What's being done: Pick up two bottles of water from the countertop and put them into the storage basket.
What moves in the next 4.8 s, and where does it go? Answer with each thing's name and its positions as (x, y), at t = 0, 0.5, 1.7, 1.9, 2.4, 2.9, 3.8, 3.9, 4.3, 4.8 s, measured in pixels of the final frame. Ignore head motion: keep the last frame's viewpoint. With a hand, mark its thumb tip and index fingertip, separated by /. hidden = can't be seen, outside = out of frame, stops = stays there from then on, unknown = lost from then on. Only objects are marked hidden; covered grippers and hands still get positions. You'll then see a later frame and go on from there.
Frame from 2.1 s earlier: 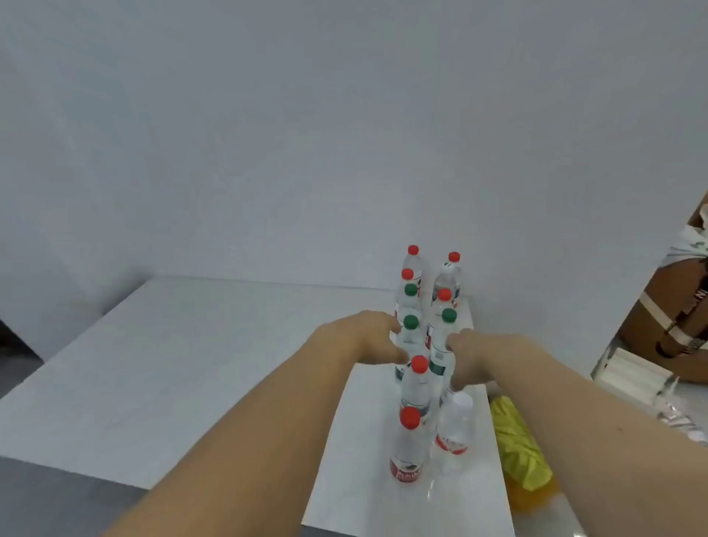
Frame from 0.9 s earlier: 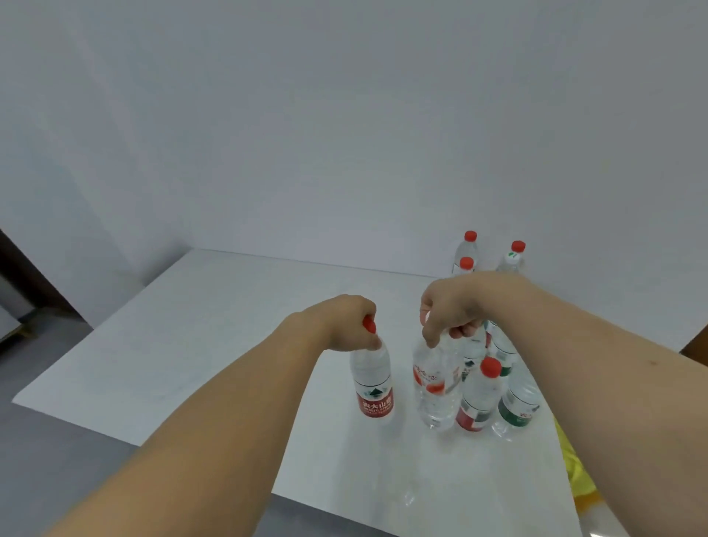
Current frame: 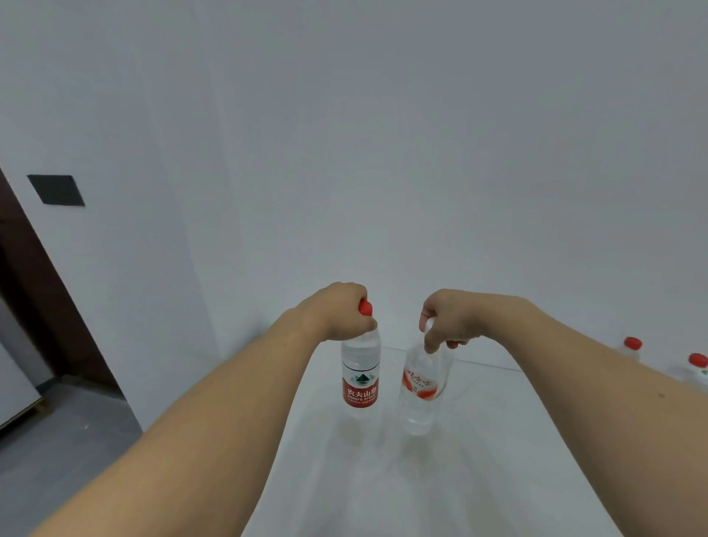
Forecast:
red-capped water bottle with red label: (361, 363) (262, 328) outside outside outside outside outside outside outside outside
white-capped water bottle with orange-red label: (424, 382) (312, 339) outside outside outside outside outside outside outside outside
left hand: (374, 320)/(362, 312) (265, 289)/(252, 285) outside outside outside outside outside outside outside outside
right hand: (426, 346)/(425, 334) (314, 314)/(318, 305) outside/(1, 272) outside outside outside outside outside outside outside

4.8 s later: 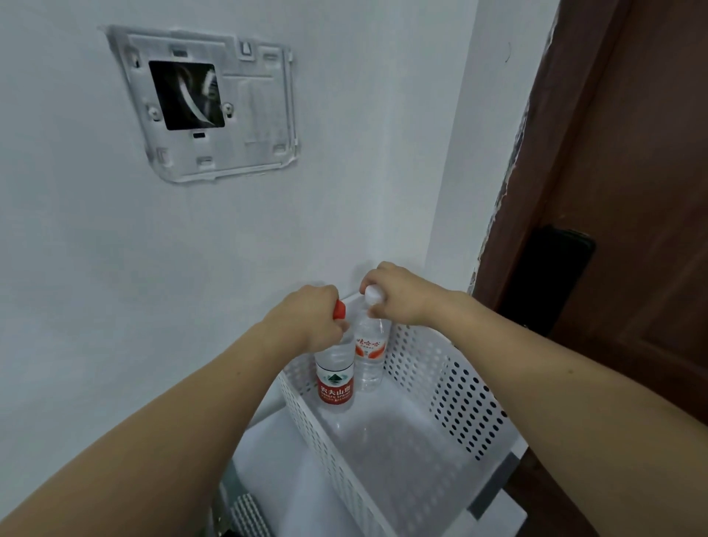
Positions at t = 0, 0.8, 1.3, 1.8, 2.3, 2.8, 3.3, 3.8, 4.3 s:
red-capped water bottle with red label: (335, 365) (333, 363) (323, 321) (323, 321) hidden hidden hidden hidden hidden
left hand: (346, 320)/(334, 312) (351, 306)/(333, 296) (534, 291)/(529, 235) unknown
right hand: (367, 311)/(361, 292) (390, 301)/(393, 259) (657, 333)/(695, 254) unknown

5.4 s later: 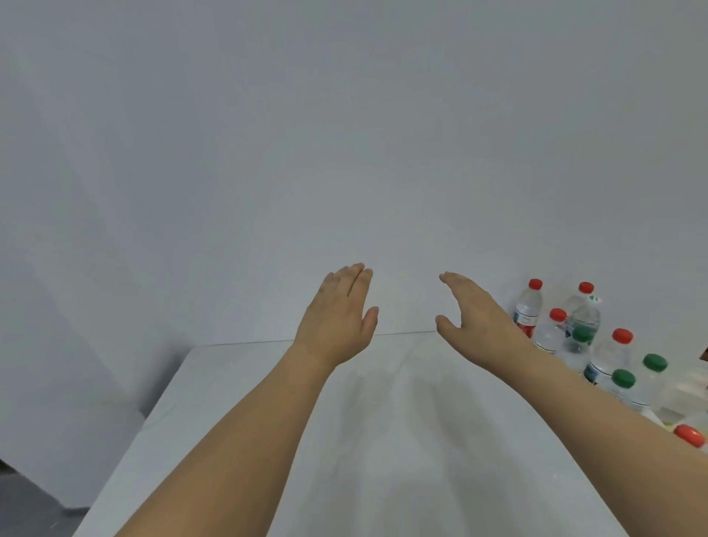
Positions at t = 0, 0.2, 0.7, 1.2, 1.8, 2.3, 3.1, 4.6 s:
red-capped water bottle with red picture label: (688, 438) (688, 438) (688, 438) (688, 438) (696, 462) (596, 444) (261, 431) outside
green-capped water bottle with green label: hidden outside outside outside outside (669, 443) (355, 432) outside
left hand: (373, 305)/(365, 268) (416, 314)/(405, 279) (560, 372)/(535, 339) (693, 447)/(645, 415) (680, 443)/(662, 437) (576, 414)/(557, 410) (254, 380)/(238, 381) outside
right hand: (439, 314)/(442, 272) (495, 324)/(492, 283) (625, 365)/(610, 332) outside/(699, 412) (699, 433)/(693, 419) (632, 418)/(614, 401) (337, 391)/(345, 379) outside

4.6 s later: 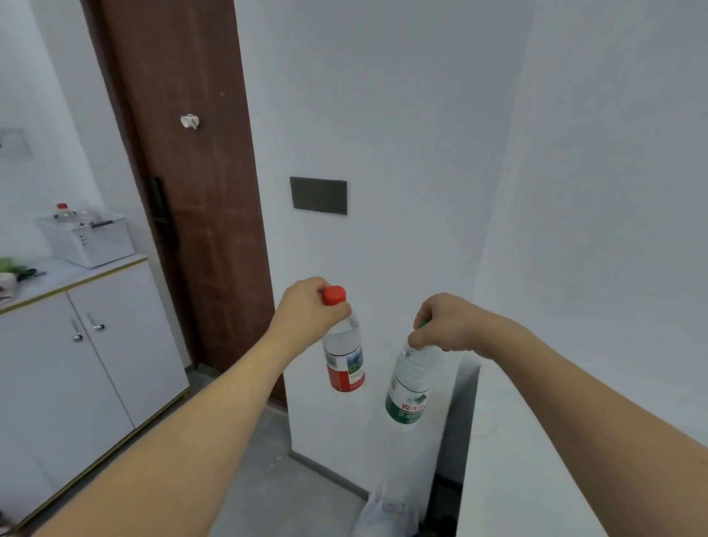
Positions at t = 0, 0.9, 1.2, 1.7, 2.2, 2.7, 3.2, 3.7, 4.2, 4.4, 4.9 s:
red-capped water bottle with red picture label: (343, 343) (125, 272) (71, 251) (43, 208) (31, 177) (71, 219) (78, 227) (63, 214) (63, 214) (63, 214) hidden
green-capped water bottle with green label: (412, 380) (165, 282) (109, 257) (73, 209) (62, 178) (86, 214) (91, 220) stops
left hand: (346, 305)/(337, 303) (129, 235)/(121, 234) (77, 219)/(69, 217) (43, 185)/(35, 182) (25, 159)/(22, 159) (70, 202)/(66, 202) (79, 211)/(74, 210) (79, 186)/(76, 178) (130, 183)/(131, 171) (152, 184)/(154, 171) (204, 196)/(206, 178)
right hand: (412, 344)/(420, 340) (164, 249)/(183, 252) (112, 226)/(124, 228) (78, 189)/(86, 188) (65, 165)/(70, 162) (84, 203)/(84, 201) (88, 208)/(88, 204) (96, 186)/(106, 175) (148, 187)/(159, 168) (170, 188)/(183, 170) (224, 210)/(239, 189)

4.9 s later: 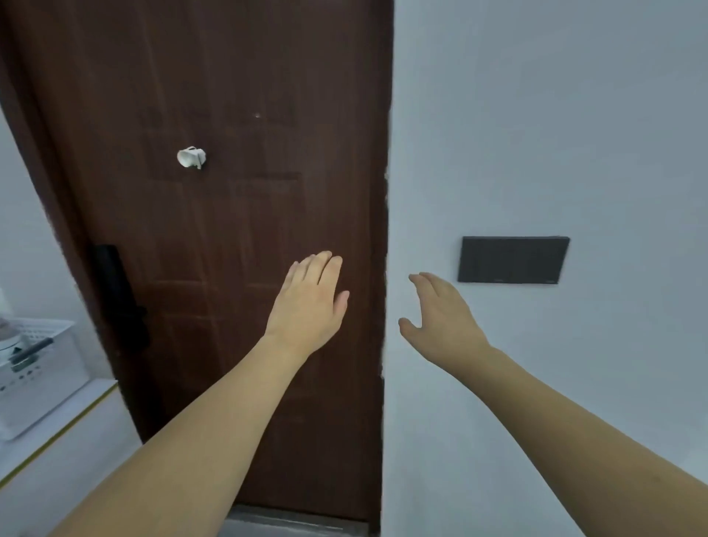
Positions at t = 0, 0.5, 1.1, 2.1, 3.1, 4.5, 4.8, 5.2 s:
left hand: (344, 291)/(335, 258) (507, 315)/(489, 278) outside outside outside outside outside outside
right hand: (401, 314)/(412, 271) (583, 338)/(590, 291) outside outside outside outside outside outside

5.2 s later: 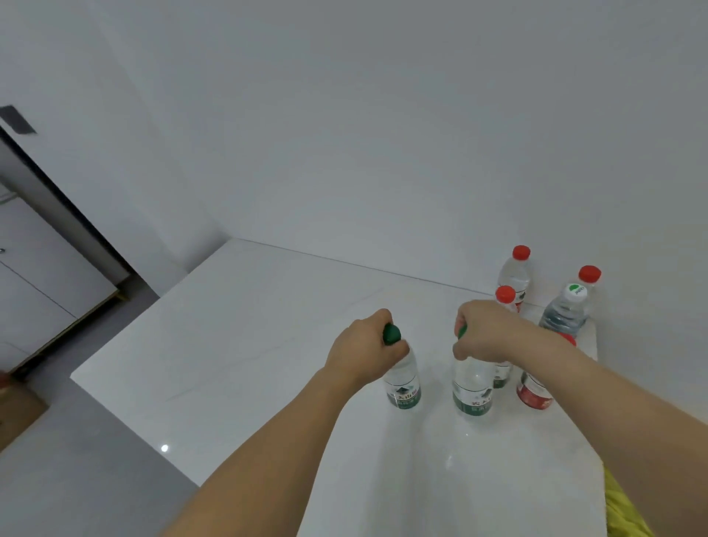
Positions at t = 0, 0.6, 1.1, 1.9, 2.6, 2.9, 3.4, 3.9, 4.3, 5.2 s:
green-capped water bottle with green label: (400, 371) (202, 308) (86, 271) outside outside outside outside outside outside outside
green-capped water bottle with green label: (472, 379) (249, 319) (120, 283) (16, 258) outside outside outside outside outside outside
left hand: (399, 342)/(384, 341) (196, 276)/(188, 275) (79, 242)/(73, 242) outside outside outside outside outside outside outside
right hand: (459, 354)/(463, 340) (240, 293)/(256, 284) (115, 261)/(126, 258) (3, 236)/(28, 233) outside outside outside outside outside outside

